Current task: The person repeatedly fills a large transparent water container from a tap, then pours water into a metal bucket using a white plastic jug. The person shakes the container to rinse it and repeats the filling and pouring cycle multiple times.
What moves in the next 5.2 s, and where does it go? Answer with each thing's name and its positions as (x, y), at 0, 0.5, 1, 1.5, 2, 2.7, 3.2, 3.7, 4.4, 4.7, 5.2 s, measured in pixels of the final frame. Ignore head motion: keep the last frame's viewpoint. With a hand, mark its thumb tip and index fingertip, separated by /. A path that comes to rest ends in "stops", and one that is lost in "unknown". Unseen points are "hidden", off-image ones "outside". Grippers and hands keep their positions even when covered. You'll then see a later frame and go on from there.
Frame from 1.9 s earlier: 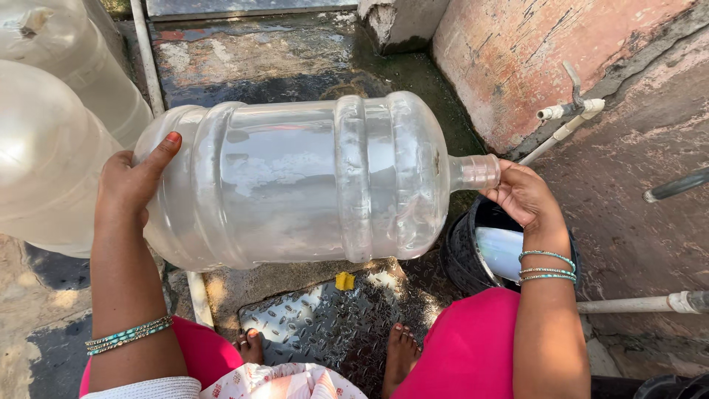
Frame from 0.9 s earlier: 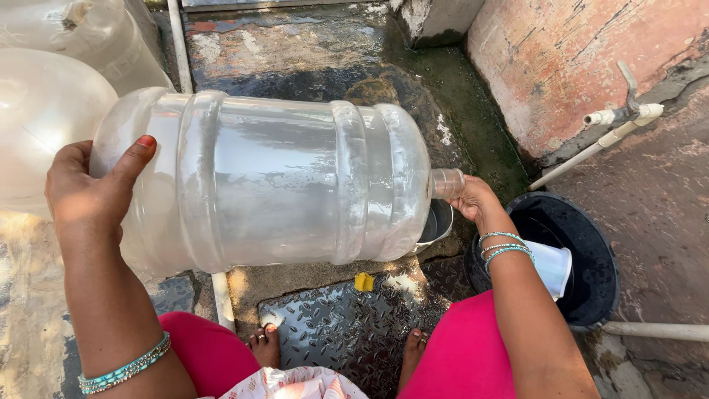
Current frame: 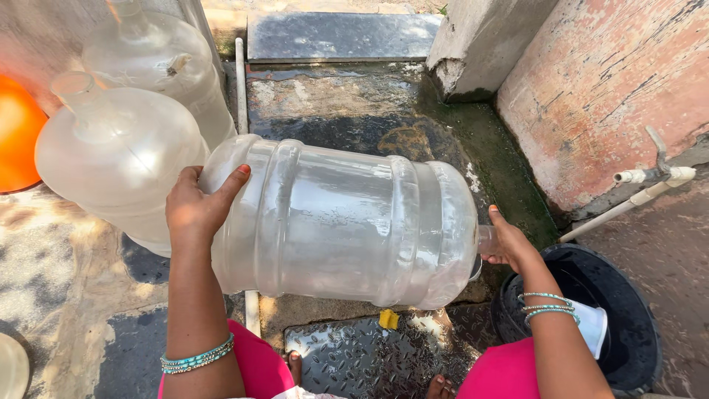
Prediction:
large transparent water container: (341, 224) (378, 224) (377, 228) (376, 226) (378, 224) (366, 232) (367, 235) (358, 239) (375, 181) (371, 206) (380, 193)
left hand: (249, 172)/(204, 173) (285, 171)/(247, 179) (289, 176)/(254, 186) (290, 174)/(254, 186) (292, 175)/(253, 178) (279, 184)/(238, 174) (280, 184)/(241, 175) (272, 181)/(235, 177) (269, 152)/(227, 142) (273, 166)/(238, 174) (273, 156)/(241, 158)
right hand: (492, 209)/(477, 238) (526, 208)/(517, 241) (523, 212)/(517, 246) (518, 213)/(513, 243) (517, 212)/(513, 241) (502, 218)/(499, 244) (508, 226)/(504, 246) (499, 229)/(496, 248) (524, 210)/(505, 210) (530, 217)/(512, 224) (526, 213)/(512, 218)

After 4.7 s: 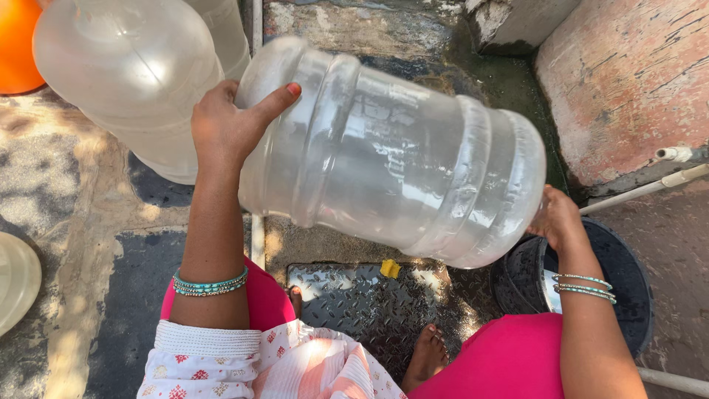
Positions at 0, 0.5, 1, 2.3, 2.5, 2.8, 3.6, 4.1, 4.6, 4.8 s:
large transparent water container: (388, 155) (400, 142) (413, 123) (376, 130) (394, 95) (375, 125) (396, 136) (405, 103) (372, 173) (414, 113)
left hand: (293, 96)/(253, 102) (295, 84)/(259, 82) (169, 154)/(144, 21) (239, 100)/(215, 66) (152, 130)/(124, 28) (265, 95)/(230, 81) (294, 104)/(252, 82) (261, 104)/(226, 34) (303, 90)/(254, 97) (386, 16)/outside
right hand: (548, 188)/(527, 193) (545, 183)/(528, 187) (656, 142)/(622, 131) (573, 170)/(548, 168) (631, 173)/(608, 142) (542, 174)/(519, 182) (547, 174)/(517, 175) (577, 174)/(555, 164) (501, 211)/(480, 215) (478, 203)/(456, 195)

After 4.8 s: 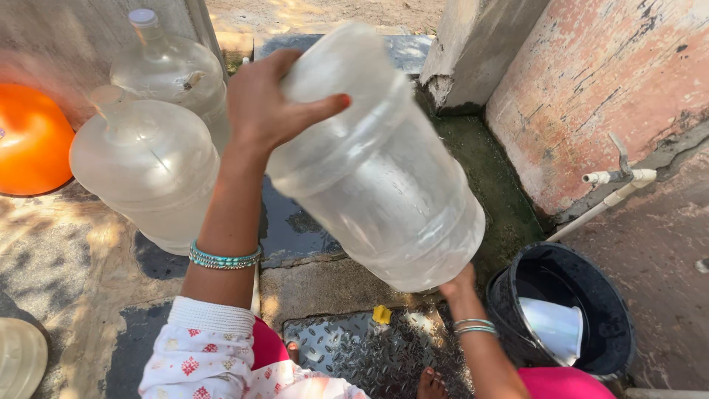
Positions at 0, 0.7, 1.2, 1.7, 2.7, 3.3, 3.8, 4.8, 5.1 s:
large transparent water container: (379, 172) (497, 143) (520, 137) (596, 156) (528, 139) (602, 156) (580, 109) (613, 121) (510, 118)
left hand: (336, 106)/(302, 68) (566, 200)/(595, 40) (341, 109)/(354, 61) (478, 249)/(467, 215) (470, 242)/(460, 220) (484, 252)/(477, 227) (480, 232)/(477, 211) (446, 212)/(467, 207) (442, 209)/(459, 215)
right hand: (455, 244)/(434, 239) (417, 238)/(396, 224) (432, 237)/(410, 221) (485, 228)/(463, 212) (457, 237)/(440, 223) (472, 223)/(453, 216) (458, 242)/(473, 222) (455, 217)/(471, 213) (450, 228)/(468, 223)

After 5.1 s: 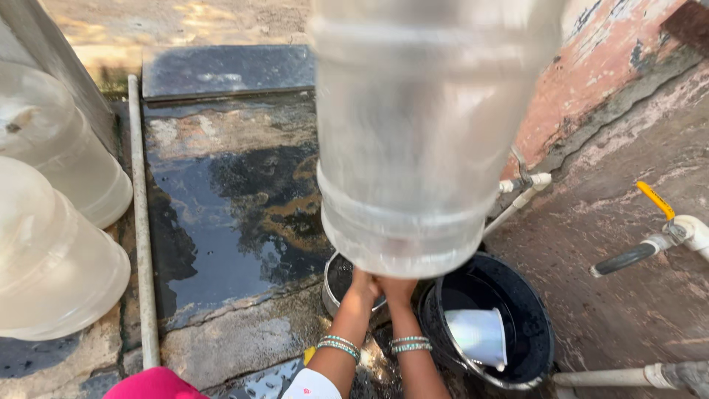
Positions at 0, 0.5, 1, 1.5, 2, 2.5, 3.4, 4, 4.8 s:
large transparent water container: (421, 127) (345, 162) (246, 199) (45, 231) (24, 227) (204, 200) (271, 173) (198, 179) (268, 239)
white plastic jug: (476, 337) (476, 337) (476, 337) (522, 341) (537, 327) (437, 314) outside (327, 329) (410, 264)
left hand: (367, 226)/(386, 228) (373, 279)/(381, 263) (312, 224)/(316, 200) (121, 239)/(126, 208) (111, 226)/(105, 216) (270, 213)/(265, 191) (330, 222)/(325, 198) (301, 210)/(316, 203) (321, 212)/(357, 211)
right hand: (378, 244)/(395, 236) (362, 258)/(383, 242) (453, 265)/(447, 230) (522, 342)/(526, 339) (549, 333)/(561, 333) (464, 341)/(470, 329) outside (331, 347)/(338, 342) (449, 269)/(449, 256)

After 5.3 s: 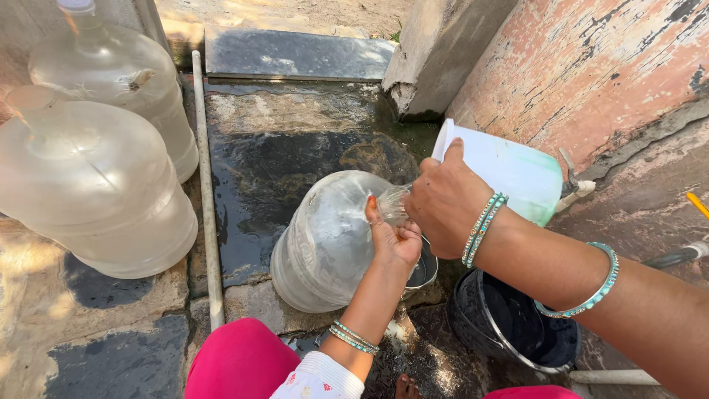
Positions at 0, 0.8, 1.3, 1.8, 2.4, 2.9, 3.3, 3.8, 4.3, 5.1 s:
large transparent water container: (338, 242) (339, 243) (339, 243) (339, 243) (339, 243) (339, 243) (339, 243) (339, 243) (339, 243) (328, 174)
white plastic jug: hidden (532, 312) (521, 309) (489, 179) (393, 128) (389, 121) (399, 126) (535, 300) (500, 309) (500, 309)
left hand: (370, 193)/(399, 197) (300, 203)/(347, 196) (302, 178)/(319, 196) (346, 171)/(342, 163) (373, 222)/(349, 180) (380, 238)/(337, 184) (371, 214)/(330, 180) (383, 257)/(340, 203) (359, 293)/(339, 203) (249, 167)/(201, 168)
right hand: (432, 221)/(435, 207) (486, 330)/(485, 320) (491, 304)/(501, 301) (474, 211)/(480, 204) (419, 182)/(413, 171) (422, 176)/(420, 166) (424, 176)/(425, 168) (534, 309)/(539, 302) (483, 283)/(487, 261) (406, 127)/(421, 109)

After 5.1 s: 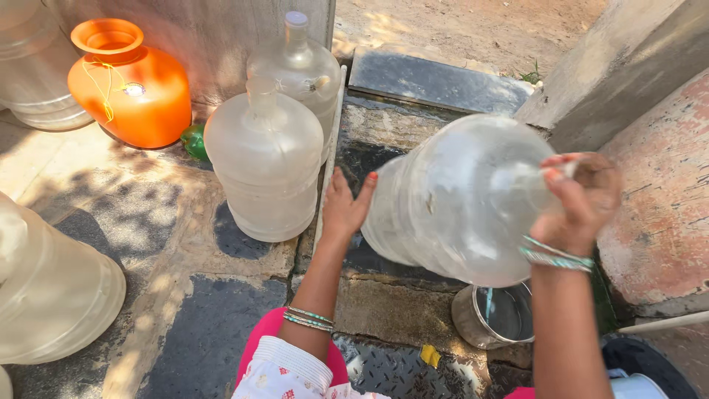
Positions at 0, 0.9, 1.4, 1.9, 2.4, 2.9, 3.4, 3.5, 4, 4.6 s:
large transparent water container: (460, 202) (525, 186) (434, 272) (512, 221) (467, 248) (466, 242) (522, 201) (550, 187) (451, 253) (507, 205)
left hand: (375, 177)/(331, 167) (377, 196)/(366, 121) (381, 195)/(343, 190) (392, 211)/(381, 153) (398, 201)/(362, 175) (402, 189)/(353, 174) (394, 176)/(370, 135) (401, 180)/(375, 129) (398, 192)/(358, 186) (384, 194)/(359, 134)
right hand: (556, 174)/(579, 160) (701, 312)/(690, 284) (574, 309)/(553, 335) (703, 297)/(643, 282) (634, 289)/(594, 296) (612, 283)/(579, 297) (697, 296)/(684, 286) outside/(703, 275) (585, 301)/(565, 312) (697, 297)/(675, 271)

